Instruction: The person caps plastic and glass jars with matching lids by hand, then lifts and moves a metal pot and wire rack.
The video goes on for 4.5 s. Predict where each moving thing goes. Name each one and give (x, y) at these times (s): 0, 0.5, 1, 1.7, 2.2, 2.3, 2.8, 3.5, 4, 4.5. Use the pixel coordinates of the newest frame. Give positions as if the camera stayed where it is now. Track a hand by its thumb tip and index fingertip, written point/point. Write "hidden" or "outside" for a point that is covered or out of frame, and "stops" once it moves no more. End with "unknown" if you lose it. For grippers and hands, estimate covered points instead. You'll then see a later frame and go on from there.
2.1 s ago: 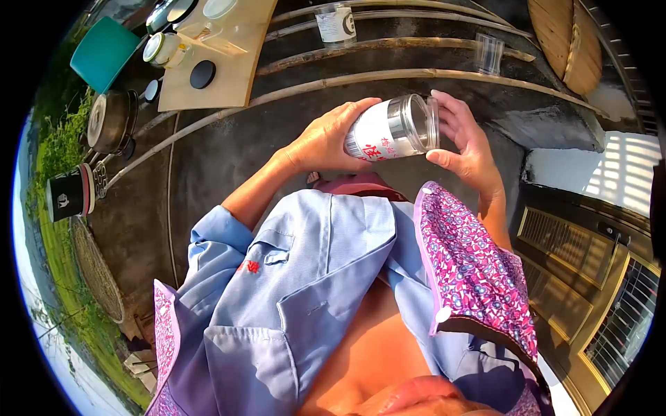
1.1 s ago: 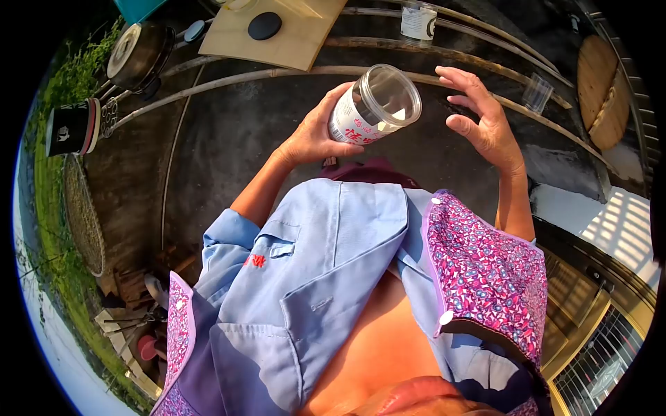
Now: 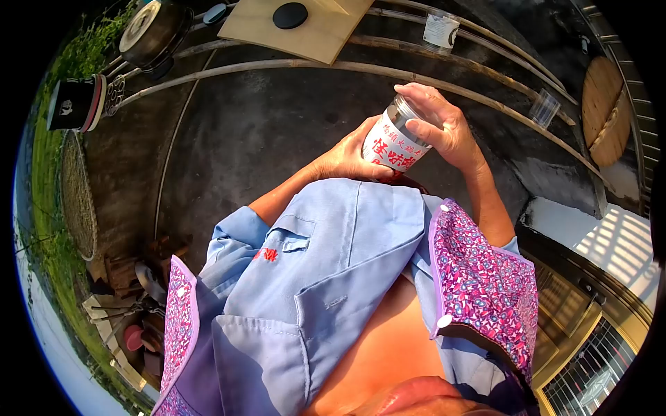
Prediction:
clear plastic jar with red-lettered label: (398, 137) (360, 72) outside (334, 3) stops
clear plastic lid: (416, 112) (375, 54) outside outside stops
black lid with pale liner: (290, 16) (290, 16) (290, 16) (295, 22) (474, 115) (488, 131) (531, 191) (483, 107) (420, 105) (422, 75)
jar with black-and-white label: (440, 32) (440, 32) (440, 32) (440, 32) (440, 32) (440, 32) (427, 27) (461, 109) (400, 111) (403, 97)
left hand: (393, 178)/(391, 121) (354, 112)/(334, 60) (245, 51)/(236, 41) (303, 37)/(286, 13) (448, 134)/(482, 105) (464, 149)/(500, 128) (412, 37)/(439, 46) (438, 141)/(444, 74) (409, 145)/(389, 80) (415, 124)/(394, 62)
right hand: (408, 127)/(398, 92) (370, 80)/(353, 29) (334, 4)/outside (349, 66)/(344, 44) (441, 128)/(458, 97) (456, 141)/(471, 111) (535, 193)/(526, 180) (461, 131)/(460, 79) (410, 131)/(392, 94) (422, 102)/(399, 68)

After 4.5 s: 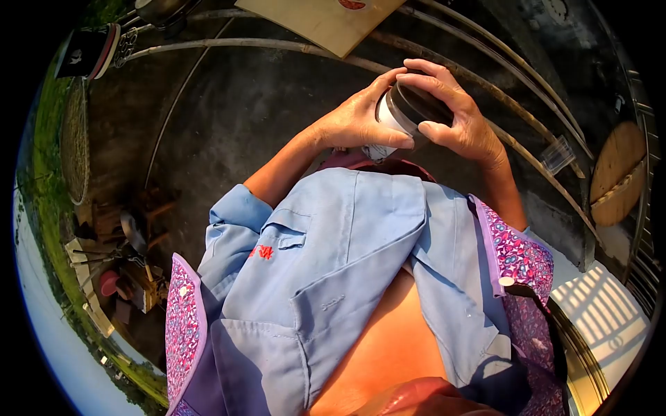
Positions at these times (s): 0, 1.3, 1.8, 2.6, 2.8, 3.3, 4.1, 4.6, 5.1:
black lid with pale liner: (424, 102) (450, 118) (459, 129) (457, 147) (455, 145) (402, 123) (475, 127) (507, 188) (524, 218)
jar with black-and-white label: (396, 120) (419, 138) (430, 143) (422, 156) (419, 154) (381, 137) (311, 35) outside outside
left hand: (407, 145)/(405, 71) (421, 164)/(434, 99) (429, 171)/(425, 89) (421, 184)/(436, 104) (419, 185)/(437, 106) (404, 172)/(405, 90) (329, 53)/(275, 17) (313, 12)/outside (505, 142)/(527, 147)
right hand: (421, 125)/(405, 82) (448, 136)/(423, 93) (455, 151)/(439, 101) (449, 167)/(431, 114) (448, 168)/(430, 112) (413, 145)/(396, 96) (488, 127)/(472, 105) (518, 190)/(507, 169) (520, 221)/(516, 202)

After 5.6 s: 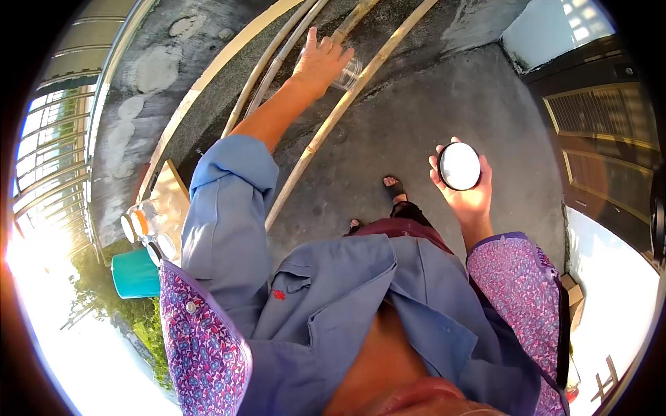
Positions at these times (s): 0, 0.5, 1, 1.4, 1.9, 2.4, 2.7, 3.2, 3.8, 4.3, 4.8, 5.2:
black lid with pale liner: (459, 166) (330, 183) (288, 319) (302, 317) (306, 352) (313, 357) (315, 349) (315, 347) (317, 351) (289, 348) (198, 295) (195, 281)
unlabelled clear plastic jar: (341, 71) (318, 204) (309, 316) (314, 326) (320, 353) (325, 361) (328, 353) (328, 346) (329, 352) (303, 350) (206, 295) (203, 282)
left hand: (319, 78)/(354, 51) (344, 217)/(306, 175) (328, 326)/(307, 279) (334, 320)/(291, 316) (322, 365)/(302, 326) (345, 358)/(301, 352) (347, 352)/(303, 345) (341, 353)/(308, 333) (345, 357)/(309, 343) (319, 352)/(286, 338) (262, 336)/(259, 331) (223, 302)/(213, 298)
right hand: (482, 155)/(454, 139) (328, 197)/(312, 159) (316, 318)/(284, 313) (303, 317)/(291, 307) (309, 353)/(296, 342) (314, 357)/(300, 347) (310, 351)/(302, 337) (306, 347)/(300, 339) (312, 351)/(306, 343) (301, 350)/(280, 338) (204, 292)/(187, 299) (206, 278)/(190, 281)

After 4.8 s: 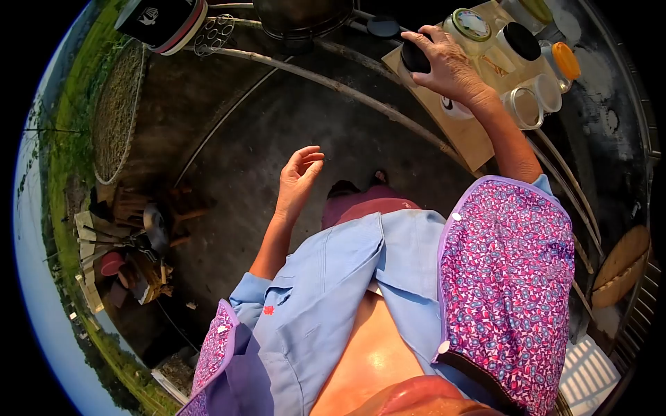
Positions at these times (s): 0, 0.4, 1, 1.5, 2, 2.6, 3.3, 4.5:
black lid with pale liner: (416, 57) (431, 58) (432, 40) stops
jar with black-and-white label: (456, 104) (456, 104) (456, 104) (456, 104) (456, 104) (458, 95) (434, 139) (420, 115)
unlabelled clear plastic jar: (412, 71) (422, 69) (424, 55) stops
deep black lid: (383, 27) (383, 27) (387, 32) (410, 51) (456, 150) (480, 185) (465, 116) (438, 108)
left hand: (320, 161)/(319, 148) (354, 78)/(358, 58) (382, 54)/(397, 31) (398, 78)/(422, 41) (434, 118)/(449, 95) (462, 117)/(451, 77) (420, 151)/(458, 121) (398, 133)/(433, 87)
right hand: (417, 69)/(406, 31) (432, 76)/(421, 41) (437, 73)/(439, 46) (450, 82)/(411, 67) (501, 165)/(477, 123) (509, 197)/(502, 167) (443, 146)/(449, 110) (422, 139)/(451, 83)

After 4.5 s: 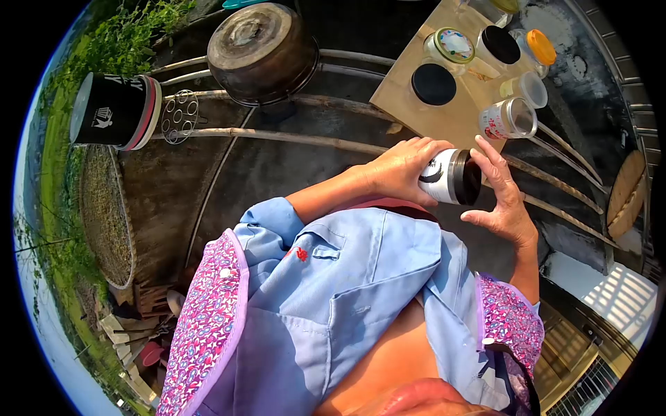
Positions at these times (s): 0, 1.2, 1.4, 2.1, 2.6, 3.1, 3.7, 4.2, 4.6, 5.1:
jar with black-and-white label: (442, 175) (451, 121) (449, 124) (437, 116) stops
deep black lid: (466, 177) (467, 119) stops
metal pot with black handles: (262, 54) (262, 54) (262, 54) (262, 54) (262, 54) (262, 54) (272, 56) (269, 55) (232, 36) (198, 47)
left hand: (430, 203)/(452, 148) (374, 179)/(375, 161) (341, 203)/(340, 190) (250, 150)/(252, 141) (194, 125)/(194, 118) (208, 67)/(212, 63) (230, 66)/(235, 67) (229, 75)/(235, 65) (203, 41)/(212, 35) (170, 98)/(174, 90)
right hand: (460, 215)/(475, 149) (461, 132)/(456, 91) (461, 126)/(456, 88) (463, 136)/(470, 95) (325, 114)/(327, 110) (299, 109)/(302, 109) (293, 116)/(299, 109) (289, 118)/(294, 109) (274, 37)/(280, 34) (206, 32)/(216, 16)

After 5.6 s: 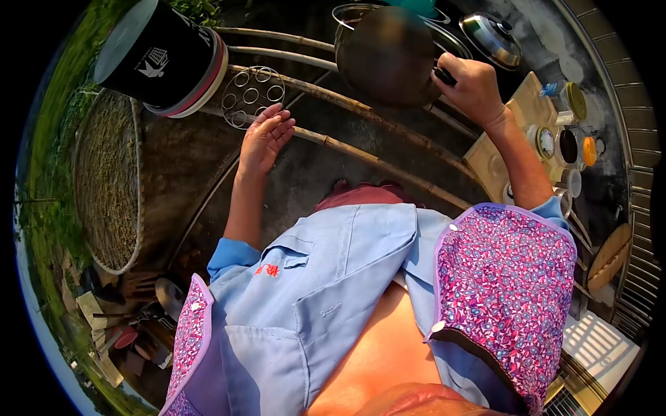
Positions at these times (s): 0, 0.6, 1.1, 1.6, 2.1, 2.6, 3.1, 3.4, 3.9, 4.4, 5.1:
metal pot with black handles: (393, 56) (402, 65) (396, 72) stops
round wire rack with rings: (253, 97) (253, 97) (253, 97) (253, 97) (254, 96) (255, 97) (247, 86) (241, 83) (261, 83) (279, 54) (280, 51)
left hand: (276, 117)/(279, 106) (307, 114)/(311, 105) (303, 114)/(307, 105) (272, 117)/(275, 108) (252, 108)/(249, 99) (253, 107)/(252, 104) (244, 98)/(242, 96) (236, 95)/(234, 92) (257, 92)/(256, 90) (278, 58)/(276, 58) (279, 52)/(282, 50)
right hand: (426, 73)/(444, 68) (419, 119)/(429, 117) (399, 150)/(407, 140) (409, 166)/(416, 138) (449, 146)/(455, 135) (463, 150)/(464, 141) (468, 145)/(469, 138) (467, 148)/(468, 141) (459, 150)/(459, 144) (454, 161)/(455, 156) (448, 165)/(448, 158)

